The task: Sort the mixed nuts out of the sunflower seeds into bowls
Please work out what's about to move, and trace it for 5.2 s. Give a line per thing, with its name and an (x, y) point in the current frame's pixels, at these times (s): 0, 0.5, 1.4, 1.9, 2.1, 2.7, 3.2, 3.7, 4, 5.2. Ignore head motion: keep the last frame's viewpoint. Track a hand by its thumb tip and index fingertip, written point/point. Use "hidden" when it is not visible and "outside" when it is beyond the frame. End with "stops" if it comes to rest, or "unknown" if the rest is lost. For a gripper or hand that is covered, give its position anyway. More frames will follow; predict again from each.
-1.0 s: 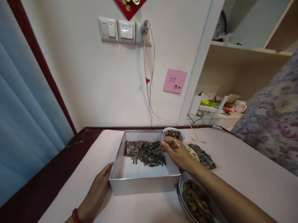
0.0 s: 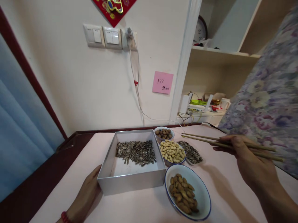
pair of wooden chopsticks: (227, 144) (153, 139) (154, 138) (230, 139) (230, 149) (154, 137) (149, 137) (165, 137) (225, 138) (156, 145)
right hand: (231, 136)/(220, 138) (151, 132)/(154, 140) (150, 131)/(154, 138) (227, 133)/(219, 136) (230, 140)/(224, 144) (151, 133)/(154, 139) (145, 132)/(148, 138) (164, 130)/(162, 136) (234, 134)/(223, 135) (150, 142)/(155, 148)

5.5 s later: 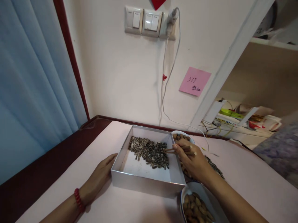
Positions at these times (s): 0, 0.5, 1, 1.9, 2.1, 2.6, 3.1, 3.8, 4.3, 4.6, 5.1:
pair of wooden chopsticks: (179, 151) (292, 176) (277, 172) (160, 153) (164, 153) (296, 184) (283, 181) (172, 148) (177, 149) (244, 169) outside
left hand: (120, 157)/(125, 152) (122, 160)/(125, 153) (124, 161)/(126, 154) (120, 160)/(126, 155) (121, 158)/(126, 154) (122, 160)/(126, 153) (122, 161)/(126, 152) (121, 158)/(125, 153) (121, 158)/(125, 152) (122, 159)/(126, 153) (119, 157)/(123, 152)
right hand: (174, 144)/(178, 154) outside/(277, 166) (277, 166)/(256, 162) (156, 146)/(159, 156) (161, 146)/(162, 157) outside/(297, 176) (279, 171)/(257, 168) (168, 143)/(171, 151) (174, 143)/(177, 154) (237, 160)/(224, 160) outside/(290, 181)

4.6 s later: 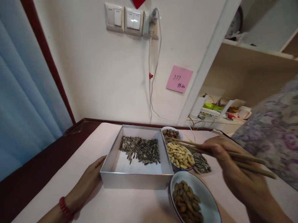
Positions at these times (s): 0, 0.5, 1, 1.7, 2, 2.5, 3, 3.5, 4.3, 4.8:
pair of wooden chopsticks: (217, 153) (265, 167) (186, 147) (166, 142) (181, 144) (267, 162) (180, 161) (153, 140) (148, 137) (226, 144)
right hand: (211, 147)/(202, 148) (268, 160)/(252, 159) (184, 143)/(181, 150) (162, 136)/(165, 144) (179, 137)/(176, 144) (284, 158)/(266, 156) (178, 156)/(177, 164) (150, 135)/(152, 143) (145, 131)/(148, 140) (231, 139)/(221, 138)

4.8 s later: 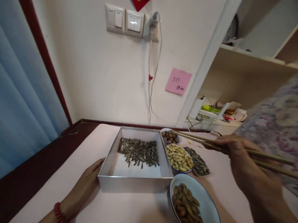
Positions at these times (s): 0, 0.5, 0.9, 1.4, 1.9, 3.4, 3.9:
pair of wooden chopsticks: (226, 147) (245, 157) (185, 142) (155, 143) (162, 143) (141, 138) (135, 139)
right hand: (231, 142)/(221, 141) (250, 149)/(237, 150) (185, 138)/(179, 141) (152, 137)/(155, 145) (161, 136)/(161, 145) (137, 132)/(139, 139) (126, 137)/(131, 141)

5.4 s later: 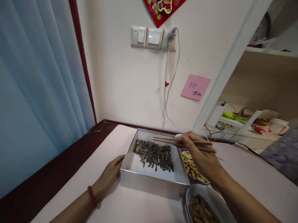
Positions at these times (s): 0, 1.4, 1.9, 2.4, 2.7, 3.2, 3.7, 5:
pair of wooden chopsticks: (184, 143) hidden (266, 176) (239, 163) (242, 163) (268, 166) (171, 141) outside

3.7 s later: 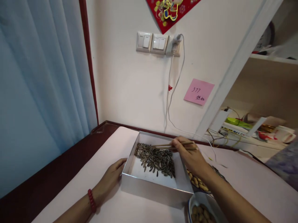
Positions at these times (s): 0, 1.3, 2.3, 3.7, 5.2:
pair of wooden chopsticks: (174, 146) outside (181, 150) outside (175, 145)
right hand: (174, 140)/(173, 147) outside (177, 144)/(179, 153) outside/(295, 197) (176, 136)/(173, 144)

